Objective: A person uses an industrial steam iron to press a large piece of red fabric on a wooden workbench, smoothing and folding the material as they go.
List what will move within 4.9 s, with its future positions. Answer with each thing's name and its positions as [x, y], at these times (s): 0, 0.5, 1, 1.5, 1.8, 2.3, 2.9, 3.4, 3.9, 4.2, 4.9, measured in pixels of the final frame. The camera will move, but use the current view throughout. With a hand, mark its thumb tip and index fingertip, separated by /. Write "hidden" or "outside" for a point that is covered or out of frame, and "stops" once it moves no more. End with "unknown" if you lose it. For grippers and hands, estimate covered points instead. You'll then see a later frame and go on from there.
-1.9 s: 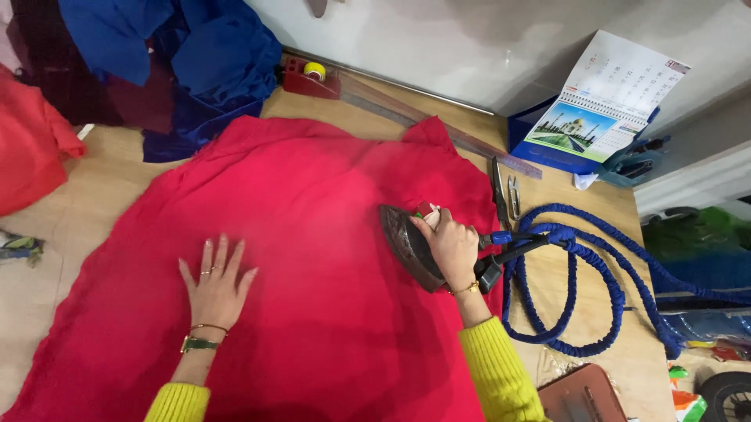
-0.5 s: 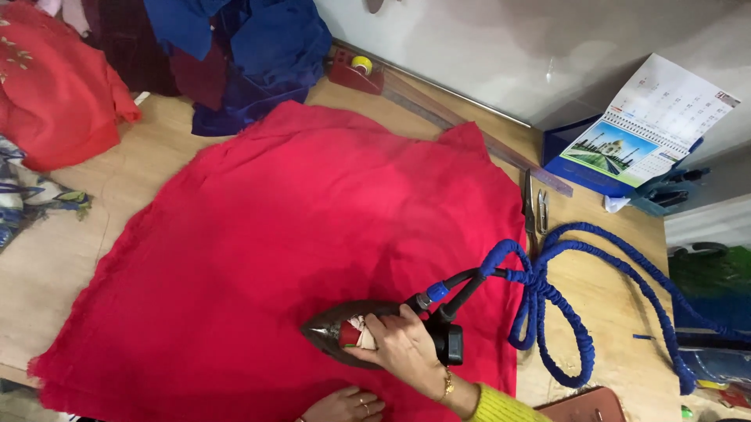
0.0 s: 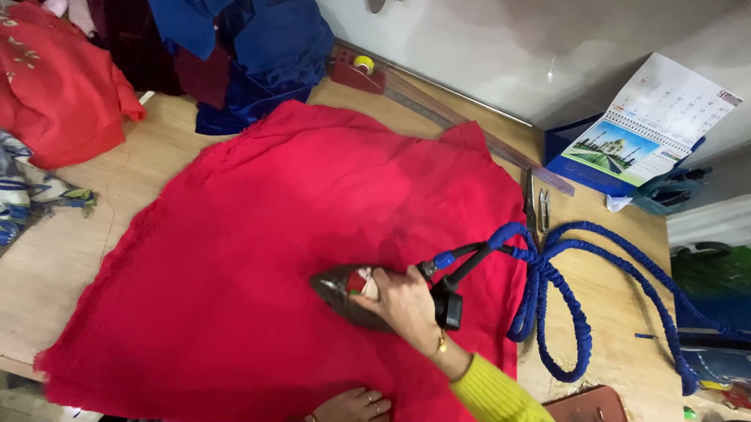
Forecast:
steam iron with blue hose: [379, 298] [386, 271] [386, 269] [386, 270] [387, 271] [393, 259] [395, 258] [396, 258] [401, 251] [435, 253] [381, 364]
left hand: [381, 418]/[389, 412] [387, 413]/[392, 407] [422, 401]/[420, 362] [422, 400]/[421, 362] [422, 400]/[428, 361] [423, 400]/[430, 361] [423, 400]/[429, 363] [423, 393]/[431, 348] [413, 382]/[422, 340] [415, 383]/[424, 343] outside
right hand: [352, 299]/[374, 276] [357, 261]/[386, 250] [356, 260]/[387, 250] [356, 261]/[386, 247] [357, 262]/[387, 247] [365, 244]/[395, 237] [366, 240]/[397, 237] [366, 242]/[398, 235] [374, 236]/[404, 226] [415, 238]/[438, 220] [365, 368]/[378, 329]

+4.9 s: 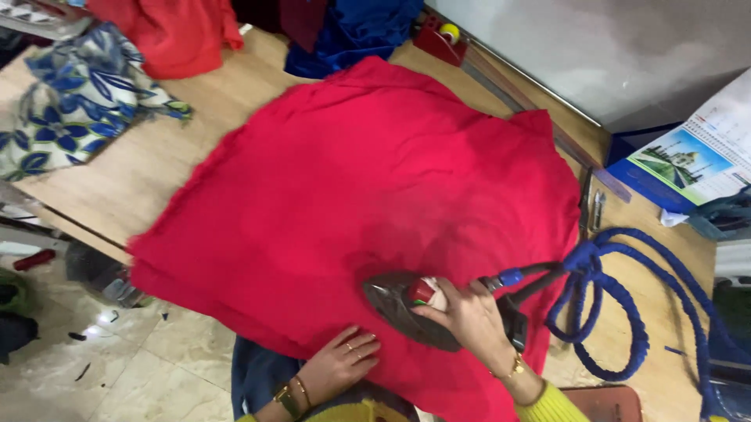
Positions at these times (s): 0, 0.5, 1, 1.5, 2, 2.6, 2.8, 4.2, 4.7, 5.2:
steam iron with blue hose: [432, 311] [317, 283] [299, 280] [301, 274] [320, 227] [324, 218] [324, 214] [321, 216] [332, 197] [290, 228]
left hand: [367, 366]/[375, 363] [292, 356]/[305, 350] [289, 358]/[302, 355] [286, 368]/[302, 368] [280, 370]/[302, 368] [302, 347]/[326, 322] [301, 342]/[327, 310] [294, 348]/[330, 312] [296, 348]/[329, 313] [300, 355]/[320, 337]
right hand: [416, 311]/[433, 279] [289, 290]/[316, 261] [262, 289]/[298, 263] [273, 271]/[308, 257] [294, 213]/[326, 200] [289, 202]/[320, 189] [284, 200]/[321, 193] [287, 196]/[324, 193] [305, 175]/[340, 168] [260, 222]/[293, 200]

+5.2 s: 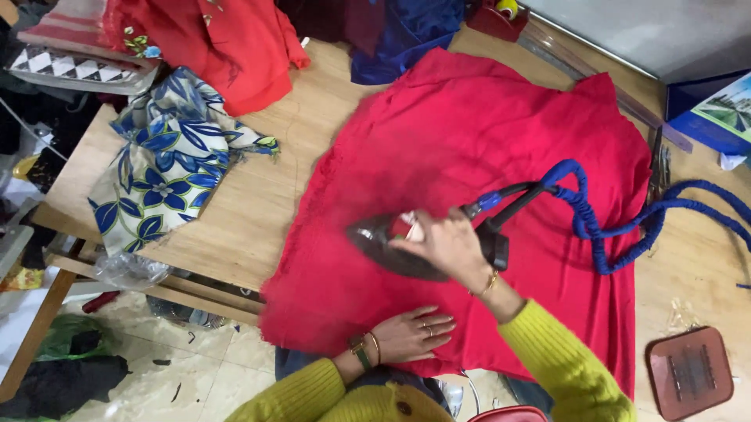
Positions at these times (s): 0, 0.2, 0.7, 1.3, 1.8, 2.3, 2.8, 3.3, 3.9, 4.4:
steam iron with blue hose: [420, 246] [397, 269] [388, 274] [386, 272] [391, 253] [396, 233] [395, 233] [409, 192] [420, 173] [421, 166]
left hand: [436, 355]/[451, 336] [431, 351]/[442, 341] [431, 349]/[443, 344] [350, 340]/[353, 312] [350, 340]/[350, 310] [354, 328]/[350, 302] [359, 277]/[321, 245] stops
right hand: [391, 245]/[415, 218] [366, 277]/[393, 247] [353, 284]/[386, 264] [351, 283]/[384, 260] [357, 252]/[387, 236] [363, 227]/[391, 207] [364, 227]/[392, 206] [381, 176]/[405, 158] [392, 149]/[421, 134] [394, 142]/[422, 125]

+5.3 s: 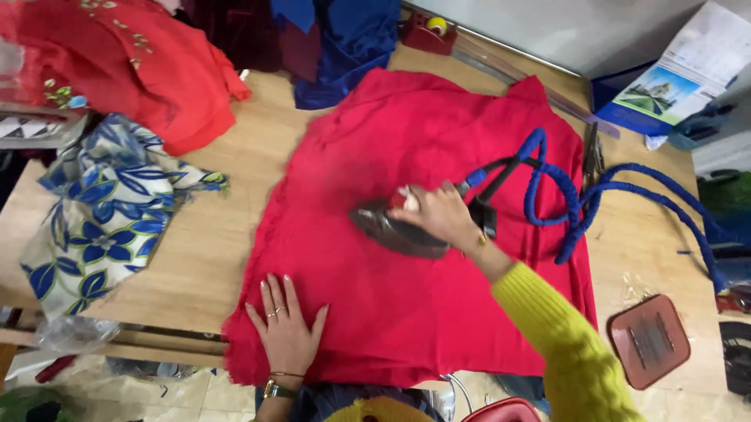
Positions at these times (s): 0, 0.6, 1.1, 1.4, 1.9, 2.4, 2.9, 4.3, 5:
steam iron with blue hose: [415, 225] [450, 307] [452, 307] [453, 308] [454, 295] [457, 278] [459, 284] [471, 210] [471, 207]
left hand: [326, 306]/[285, 277] [355, 332]/[356, 314] [443, 386]/[453, 383] [448, 390]/[473, 369] [447, 389]/[465, 381] [449, 396]/[469, 380] [437, 370]/[463, 361] [434, 371]/[465, 362] [434, 381]/[463, 361]
right hand: [392, 216]/[404, 190] [423, 322]/[449, 295] [424, 318]/[450, 290] [425, 317]/[451, 293] [425, 299]/[451, 275] [428, 278]/[455, 258] [432, 297]/[460, 277] [447, 178]/[477, 182] [447, 177]/[476, 178]

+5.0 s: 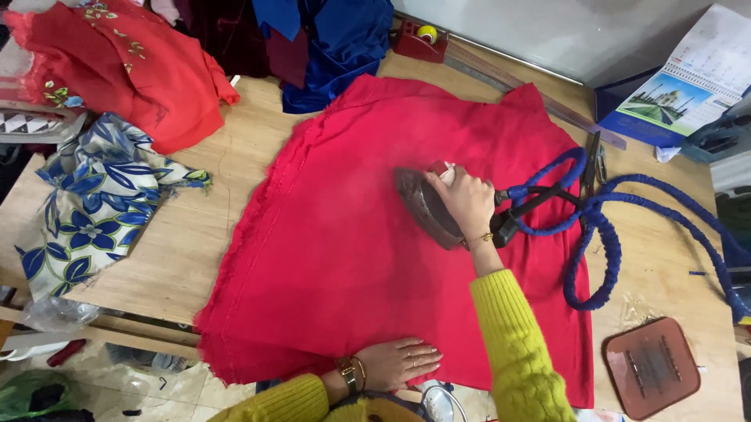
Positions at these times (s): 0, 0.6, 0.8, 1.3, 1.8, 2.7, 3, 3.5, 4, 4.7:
steam iron with blue hose: [447, 206] [446, 215] [446, 210] [450, 204] [465, 238] [674, 375] [684, 372] [666, 365] stops
large red fabric piece: [408, 237] [408, 237] [408, 237] [408, 237] [408, 237] [408, 237] [408, 237] [415, 231] [408, 238] [397, 249]
left hand: [409, 386]/[439, 366] [408, 387]/[439, 365] [407, 385]/[439, 365] [410, 380]/[439, 365] [407, 386]/[436, 362] [325, 263]/[314, 230] [320, 265]/[307, 230] [255, 250]/[218, 234] [218, 262]/[219, 263] [263, 247]/[252, 231]
right hand: [426, 176]/[457, 178] [424, 205]/[441, 185] [426, 185]/[451, 174] [432, 173]/[462, 179] [444, 228]/[457, 206] [678, 379]/[689, 362] [687, 369]/[692, 349] [619, 348]/[663, 333] [586, 342]/[573, 341] [531, 331]/[538, 338]

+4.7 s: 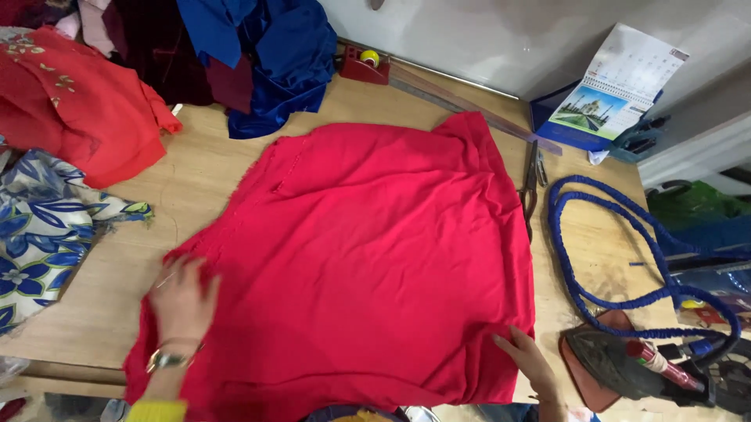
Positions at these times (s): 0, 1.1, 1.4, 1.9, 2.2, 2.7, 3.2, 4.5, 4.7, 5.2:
large red fabric piece: [358, 267] [343, 262] [321, 282] [316, 284] [322, 285] [307, 302] [391, 276] [352, 270] [352, 267] [349, 261]
left hand: [215, 277]/[204, 261] [213, 215]/[213, 221] [199, 226]/[175, 233] [313, 206]/[307, 180] [326, 201]/[319, 183] [402, 265]/[417, 251] [302, 188]/[288, 182] [334, 211]/[328, 204] [357, 285]/[342, 261] [341, 276]/[330, 275]
right hand: [492, 335]/[499, 342] [483, 288]/[483, 290] [484, 255]/[486, 253] [453, 204]/[459, 202] [441, 207]/[466, 203] [480, 273]/[471, 261] [645, 244]/[651, 214] [526, 208]/[526, 195] [535, 202]/[535, 194] [442, 220]/[441, 207]

